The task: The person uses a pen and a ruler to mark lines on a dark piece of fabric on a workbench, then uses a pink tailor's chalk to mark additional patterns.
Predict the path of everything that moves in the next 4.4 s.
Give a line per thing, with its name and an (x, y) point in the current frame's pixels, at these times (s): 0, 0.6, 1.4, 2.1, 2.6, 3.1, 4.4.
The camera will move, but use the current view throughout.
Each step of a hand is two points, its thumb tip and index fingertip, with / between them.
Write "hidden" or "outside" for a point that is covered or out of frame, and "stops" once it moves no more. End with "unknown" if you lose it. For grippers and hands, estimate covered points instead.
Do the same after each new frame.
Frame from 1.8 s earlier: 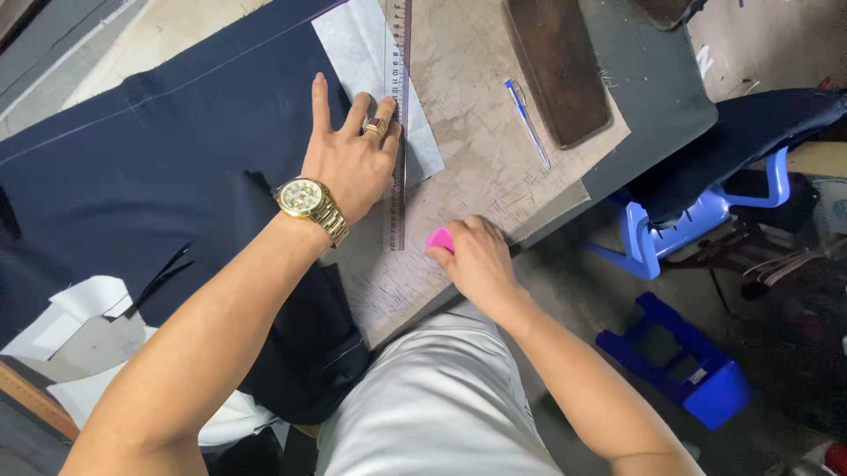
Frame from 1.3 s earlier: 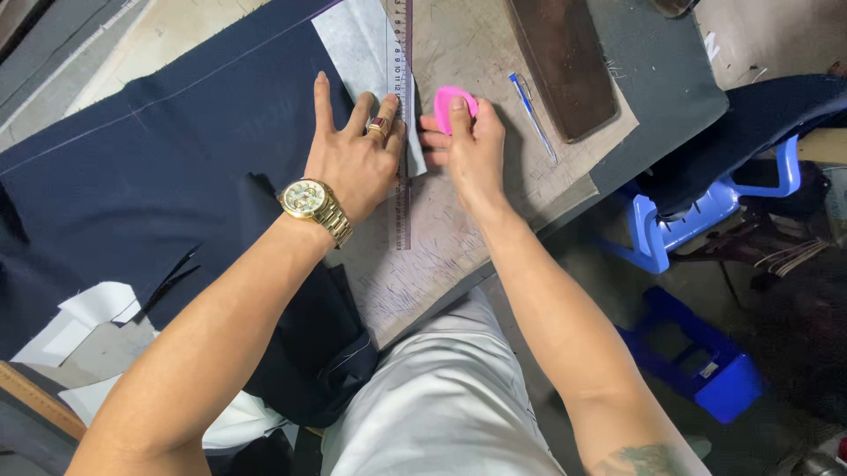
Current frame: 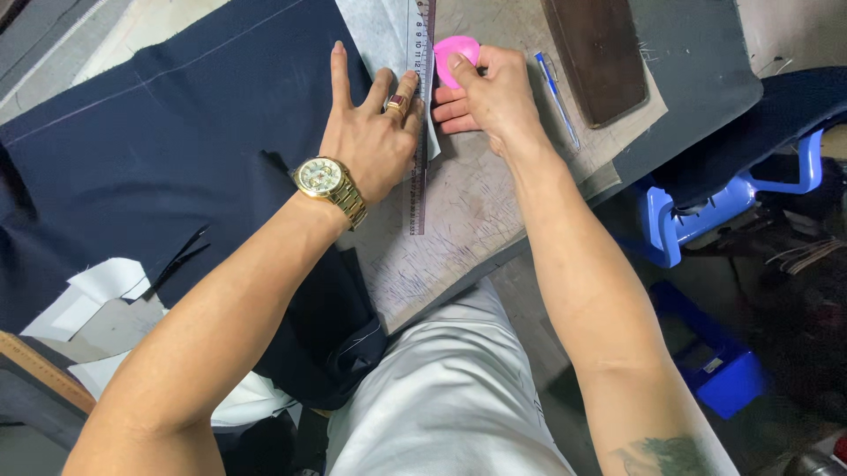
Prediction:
clear plastic ruler: (418, 86) (413, 97) (394, 109) (344, 67) (347, 60) (349, 56) (326, 81)
pink tailor's chalk: (455, 59) (464, 127) (495, 202) (502, 204) stops
blue ballpoint pen: (557, 98) (557, 98) (557, 98) (544, 97) (491, 53) (471, 52) (452, 78)
left hand: (414, 132)/(418, 99) (411, 120)/(416, 97) (404, 157)/(399, 85) (462, 160)/(441, 126) (481, 158)/(456, 122) (478, 156)/(456, 120) (475, 152)/(453, 124)
right hand: (447, 56)/(444, 64) (449, 133)/(433, 137) (490, 204)/(493, 216) (555, 112)/(552, 92) (468, 68)/(468, 67) (443, 65)/(453, 87) (430, 92)/(437, 100)

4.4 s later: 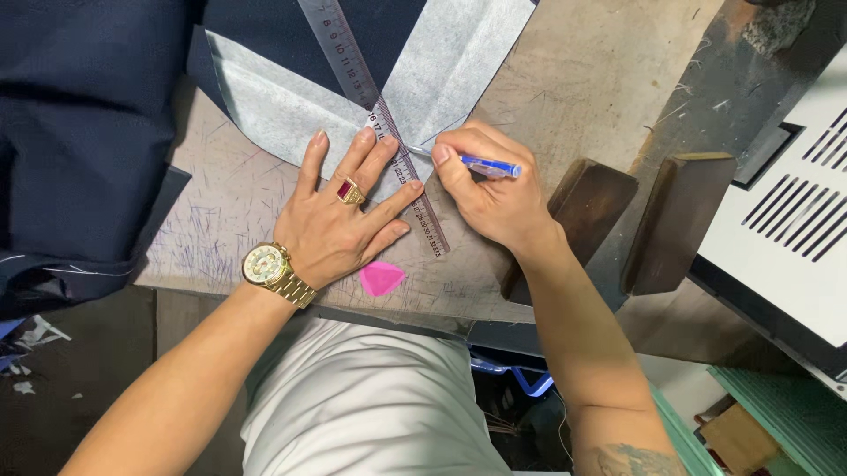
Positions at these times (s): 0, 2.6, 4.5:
clear plastic ruler: (376, 112) outside (564, 285)
blue ballpoint pen: (466, 160) hidden (476, 327)
left hand: (411, 219)/(422, 183) (64, 350)/(57, 321) (153, 369)/(178, 365)
right hand: (438, 148)/(434, 157) outside (451, 290)/(464, 276)

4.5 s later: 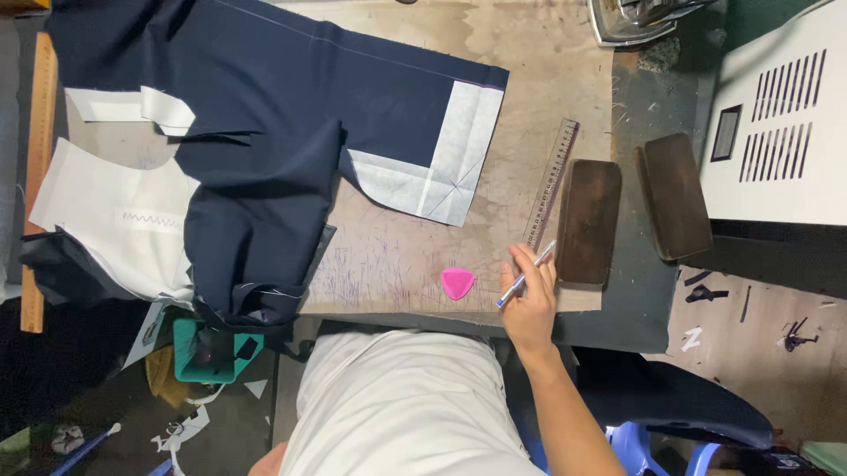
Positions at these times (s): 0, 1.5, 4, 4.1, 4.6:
clear plastic ruler: (551, 192) (553, 197) (555, 204) (531, 205) (430, 214)
blue ballpoint pen: (525, 275) (534, 309) (543, 311) (546, 322) (648, 251)
left hand: (290, 433)/(307, 435) (457, 299)/(461, 266) (272, 341)/(279, 313) (322, 338)/(333, 306) (394, 225)/(404, 221)
right hand: (504, 265)/(510, 252) (527, 305)/(522, 291) (529, 298)/(538, 302) (529, 307)/(533, 314) (602, 235)/(608, 247)

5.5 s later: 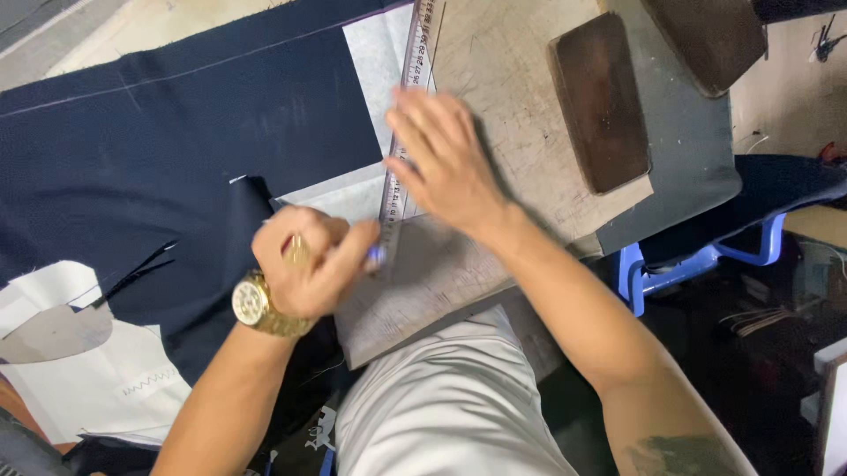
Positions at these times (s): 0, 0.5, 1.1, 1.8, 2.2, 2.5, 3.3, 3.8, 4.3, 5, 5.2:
clear plastic ruler: (402, 132) (441, 144) (445, 138) stops
blue ballpoint pen: (364, 251) (344, 141) (352, 103) (319, 86) (398, 144) (405, 117) (362, 115) (351, 149) (349, 164) (352, 166) (360, 173)
left hand: (381, 245)/(375, 223) (398, 136)/(412, 114) (440, 147)/(433, 84) (342, 54)/(346, 51) (417, 129)/(422, 114) (428, 135)/(430, 102) (382, 96)/(385, 68) (371, 143)/(365, 121) (368, 150)/(363, 140) (375, 158)/(367, 144) (387, 161)/(384, 155)
right hand: (379, 171)/(385, 118) (430, 166)/(445, 131) (427, 176)/(449, 136) (428, 176)/(450, 140) (430, 176)/(451, 141) (429, 175)/(448, 139) (427, 176)/(447, 135) (425, 174)/(447, 134) stops

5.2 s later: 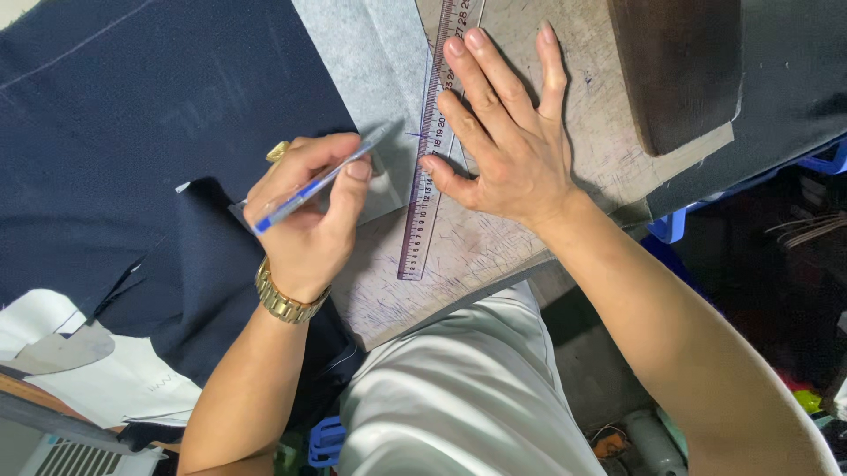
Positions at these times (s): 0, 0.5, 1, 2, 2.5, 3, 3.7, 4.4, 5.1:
blue ballpoint pen: (324, 178) (357, 159) (360, 115) (363, 103) (359, 105) (341, 118) (329, 124) (358, 154) (364, 117)
left hand: (358, 159)/(355, 147) (391, 148)/(390, 135) (396, 103)/(397, 88) (397, 89)/(400, 77) (392, 88)/(394, 76) (377, 100)/(377, 86) (366, 106)/(365, 92) (392, 136)/(397, 142) (401, 97)/(406, 96)

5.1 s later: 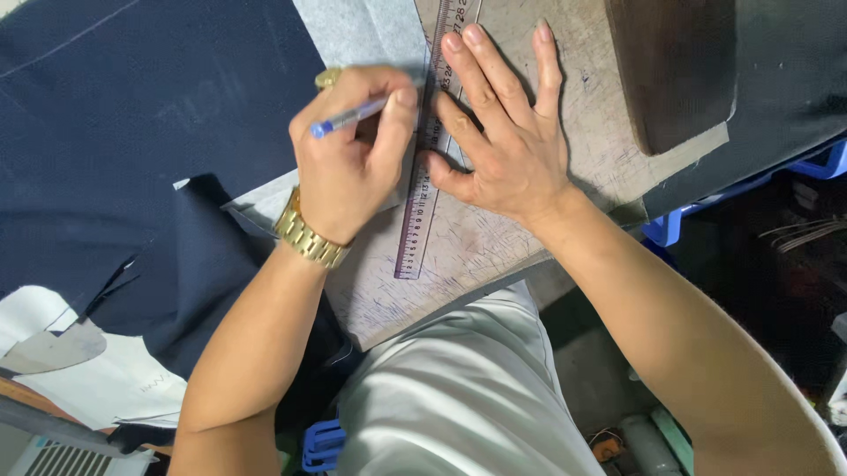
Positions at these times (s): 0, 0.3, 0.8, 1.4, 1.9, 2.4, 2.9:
clear plastic ruler: (434, 106) (436, 101) (435, 103) (443, 141) (439, 115) (404, 218) (97, 444)
blue ballpoint pen: (364, 111) (365, 149) (365, 155) (340, 170) (579, 202) (597, 42) (536, 91)
dark wooden block: (672, 50) (672, 50) (672, 50) (672, 50) (672, 50) outside (702, 26)
left hand: (401, 91)/(406, 91) (399, 127)/(402, 124) (398, 132)/(398, 133) (387, 171)/(383, 195) (503, 228)/(468, 213) (453, 289)/(429, 281) (179, 459)/(158, 457)
right hand: (421, 159)/(443, 100) (419, 156)/(437, 100) (418, 157)/(432, 97) (444, 146)/(444, 116) (539, 208)/(528, 195) (565, 56)/(590, 36) (532, 106)/(528, 72)

